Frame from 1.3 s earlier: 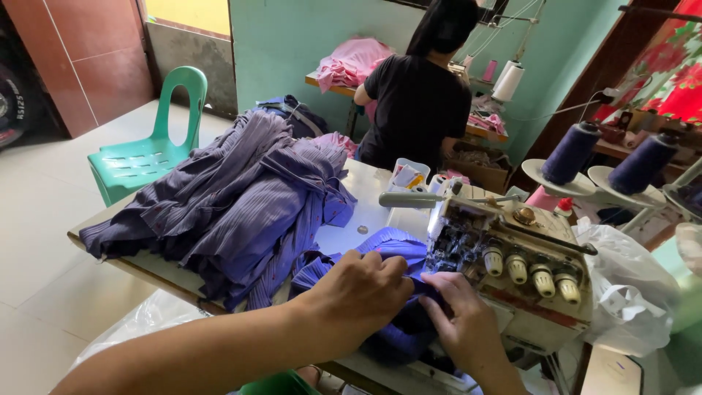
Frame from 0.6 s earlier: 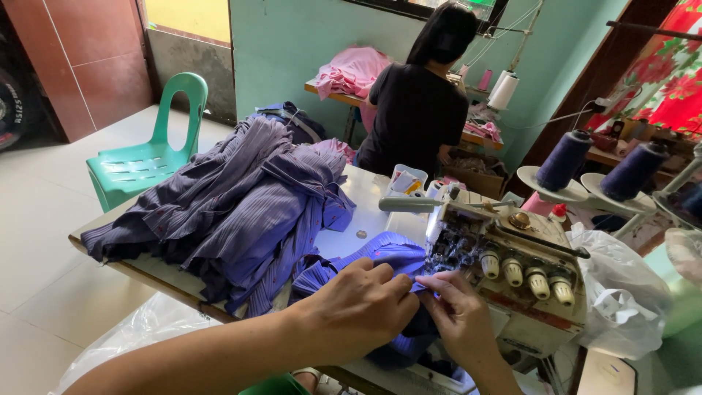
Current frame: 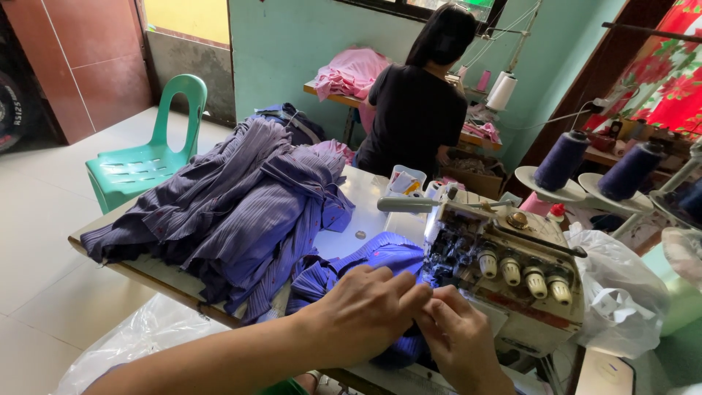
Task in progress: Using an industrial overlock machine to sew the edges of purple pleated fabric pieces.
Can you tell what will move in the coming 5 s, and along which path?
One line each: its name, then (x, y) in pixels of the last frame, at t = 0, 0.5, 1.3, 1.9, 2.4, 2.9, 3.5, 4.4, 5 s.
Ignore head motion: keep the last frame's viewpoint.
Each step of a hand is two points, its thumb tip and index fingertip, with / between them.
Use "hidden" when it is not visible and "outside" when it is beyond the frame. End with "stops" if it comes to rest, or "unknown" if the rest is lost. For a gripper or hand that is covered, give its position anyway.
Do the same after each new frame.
purple pleated fabric piece: (371, 285) (372, 288) (368, 286) (368, 282) (362, 280) (364, 279) (364, 272) (364, 287) (372, 284)
left hand: (413, 302)/(413, 302) (422, 287)/(407, 298) (435, 310)/(420, 315) (430, 333)/(424, 320) (422, 303)/(420, 298) (426, 294)/(421, 295) (428, 292)/(427, 293) (372, 278)/(369, 281) (375, 286)/(369, 284)
right hand: (418, 312)/(418, 308) (425, 330)/(427, 345) (417, 343)/(412, 338) (415, 336)/(402, 349) (446, 312)/(444, 288) (429, 290)/(432, 288) (454, 306)/(438, 291) (424, 313)/(420, 307) (429, 309)/(432, 315)

